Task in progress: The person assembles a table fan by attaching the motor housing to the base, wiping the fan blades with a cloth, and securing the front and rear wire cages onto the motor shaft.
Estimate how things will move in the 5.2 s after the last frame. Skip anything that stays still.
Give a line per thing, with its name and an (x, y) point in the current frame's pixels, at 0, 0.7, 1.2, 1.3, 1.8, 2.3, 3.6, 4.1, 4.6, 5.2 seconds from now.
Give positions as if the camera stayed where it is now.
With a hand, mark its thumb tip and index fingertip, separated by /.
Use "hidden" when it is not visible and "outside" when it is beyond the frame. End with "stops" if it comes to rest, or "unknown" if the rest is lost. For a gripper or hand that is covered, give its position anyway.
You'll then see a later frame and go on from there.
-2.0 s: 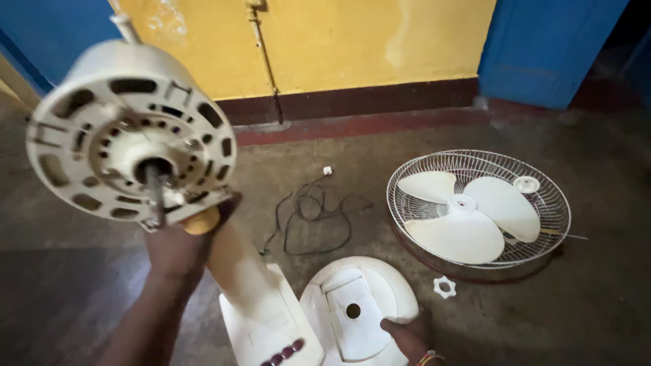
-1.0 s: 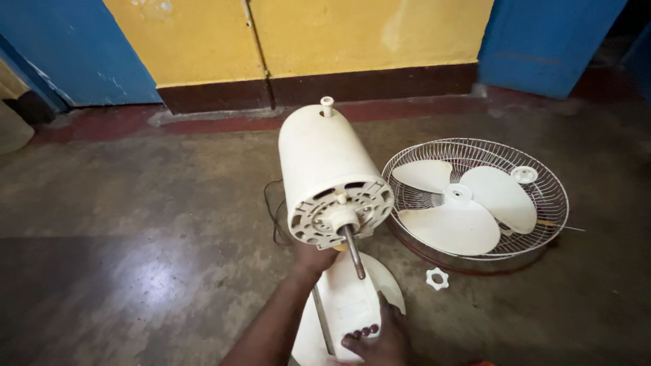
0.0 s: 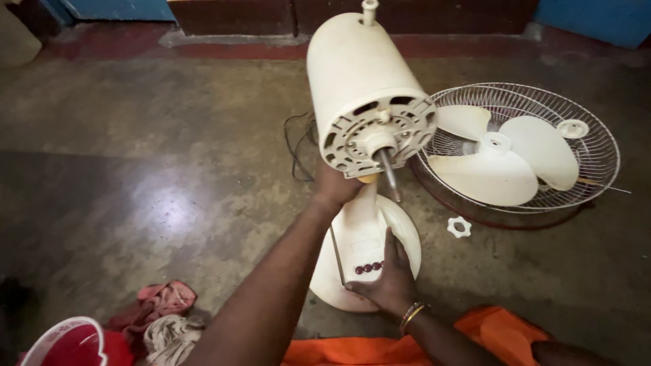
white fan motor housing with stand: (368, 142) (367, 134) (365, 127) (367, 123) (379, 131) (362, 122) (376, 127) (369, 122) (372, 125) (375, 124)
left hand: (380, 165)/(369, 142) (377, 164)/(366, 146) (381, 162)/(368, 136) (382, 159)/(369, 133) (379, 163)/(362, 137) (375, 154)/(364, 131) (382, 167)/(368, 139) (374, 173)/(348, 129) (376, 172)/(351, 136) (377, 177)/(358, 137)
right hand: (348, 288)/(394, 227) (348, 288)/(389, 229) (350, 287)/(387, 232) (352, 288)/(385, 229) (363, 291)/(383, 225) (363, 286)/(381, 230) (367, 291)/(384, 233) (374, 289)/(385, 234) (373, 288)/(385, 233) (375, 283)/(384, 233)

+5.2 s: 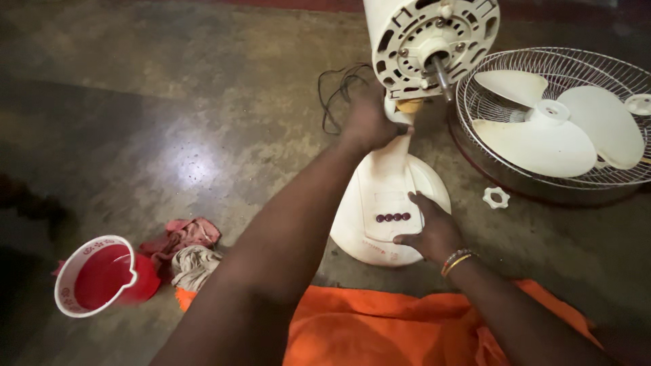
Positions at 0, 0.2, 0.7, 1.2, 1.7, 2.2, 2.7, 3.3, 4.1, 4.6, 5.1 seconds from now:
white fan motor housing with stand: (419, 73) (423, 75) (414, 62) (413, 69) (422, 78) (411, 75) (414, 70) (390, 45) (313, 22) (361, 12) (379, 63)
left hand: (414, 131)/(399, 86) (414, 130)/(395, 86) (418, 120)/(404, 89) (420, 119)/(403, 87) (427, 125)/(407, 92) (420, 125)/(404, 97) (418, 126)/(403, 97) (408, 100)/(384, 66) (359, 83)/(332, 48) (404, 76)/(355, 62) (400, 131)/(394, 94)
right hand: (395, 241)/(411, 193) (396, 242)/(412, 195) (388, 259)/(420, 185) (386, 257)/(423, 184) (386, 255)/(420, 185) (386, 256)/(419, 186) (387, 257)/(419, 188) (387, 257)/(424, 183) (385, 254)/(417, 187) (346, 188)/(370, 138) (396, 208)/(373, 165)

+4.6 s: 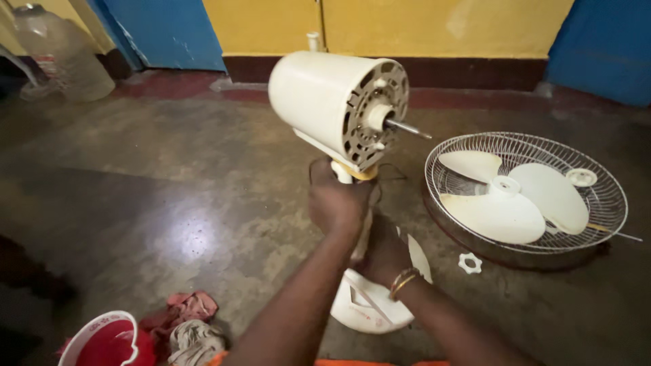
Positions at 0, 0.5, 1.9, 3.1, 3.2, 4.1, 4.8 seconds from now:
white fan motor housing with stand: (341, 127) (353, 160) (394, 205) (390, 209) (381, 205) (336, 168) (321, 167)
round white fan base: (378, 283) (378, 283) (378, 283) (383, 291) (387, 286) (374, 264) (365, 268)
white star-shaped plastic nut: (470, 263) (470, 263) (470, 263) (470, 263) (470, 263) (470, 263) (457, 258)
left hand: (374, 170)/(338, 161) (374, 211)/(368, 183) (393, 238)/(385, 227) (396, 256)/(389, 234) (388, 240)/(382, 217) (362, 217)/(348, 204) (347, 218)/(340, 199)
right hand: (337, 257)/(355, 214) (379, 273)/(359, 237) (381, 289)/(377, 263) (418, 272)/(425, 246) (415, 279)/(423, 257) (384, 295)/(399, 267) (450, 259)/(454, 250)

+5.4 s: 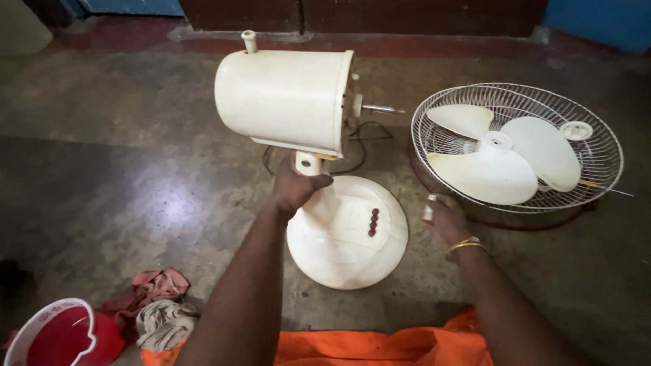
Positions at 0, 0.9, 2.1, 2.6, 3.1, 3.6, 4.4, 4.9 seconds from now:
white fan motor housing with stand: (293, 120) (285, 120) (283, 124) (249, 121) (214, 125) (219, 118) (238, 159) (249, 185)
round white fan base: (347, 233) (347, 233) (347, 233) (350, 232) (374, 221) (374, 221) (401, 207) (396, 207)
left hand: (330, 180)/(321, 154) (421, 176)/(414, 158) (347, 207)/(315, 200) (335, 200)/(301, 192) (332, 192)/(318, 187) (338, 196)/(326, 192) (356, 195)/(355, 194) (360, 199)/(369, 203)
right hand: (428, 202)/(425, 205) (453, 165)/(421, 143) (419, 198)/(420, 202) (408, 232)/(413, 231) (417, 191)/(405, 191) (394, 206)/(400, 196) (398, 181)/(414, 171) (383, 175)/(405, 163)

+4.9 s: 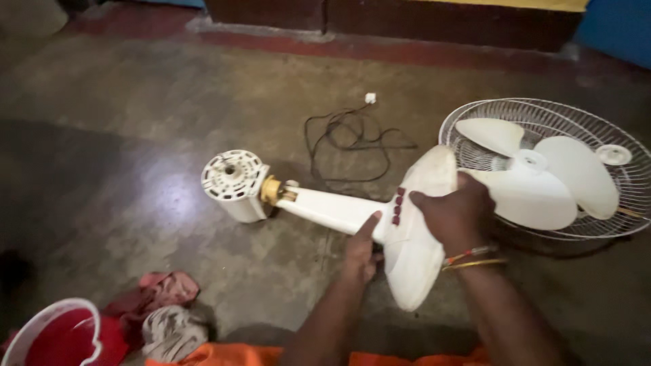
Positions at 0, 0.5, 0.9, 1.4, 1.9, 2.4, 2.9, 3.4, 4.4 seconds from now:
white fan motor housing with stand: (264, 191) (265, 193) (259, 204) (257, 205) (266, 197) (276, 195) (275, 191) stops
round white fan base: (420, 228) (418, 232) (423, 251) (437, 255) (456, 241) (480, 240) (466, 233) (464, 231) (462, 229)
white star-shaped plastic nut: hidden hidden hidden (458, 210) (431, 195) hidden hidden hidden hidden
left hand: (378, 214)/(385, 218) (378, 209)/(362, 219) (452, 234)/(416, 187) (464, 221)/(417, 189) (435, 217)/(428, 200) (437, 222)/(430, 207) (435, 219)/(402, 175) (435, 218)/(399, 177) (437, 222)/(393, 174)
right hand: (412, 195)/(434, 183) (411, 191)/(441, 178) (411, 180)/(446, 166) (454, 185)/(445, 182) (428, 203)/(426, 185) (405, 218)/(408, 197) (413, 197)/(404, 204) (415, 216)/(408, 204) (419, 199)/(409, 200)

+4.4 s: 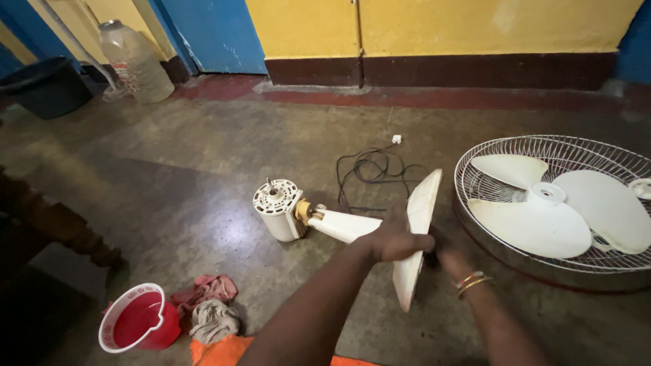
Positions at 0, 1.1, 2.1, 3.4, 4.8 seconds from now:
left hand: (431, 246)/(400, 204) (431, 237)/(403, 203) (433, 236)/(401, 202) (427, 234)/(415, 214) (430, 229)/(426, 229)
right hand: (431, 231)/(423, 232) (426, 239)/(425, 229) (413, 258)/(419, 234) (418, 249)/(421, 228) (422, 247)/(419, 237)

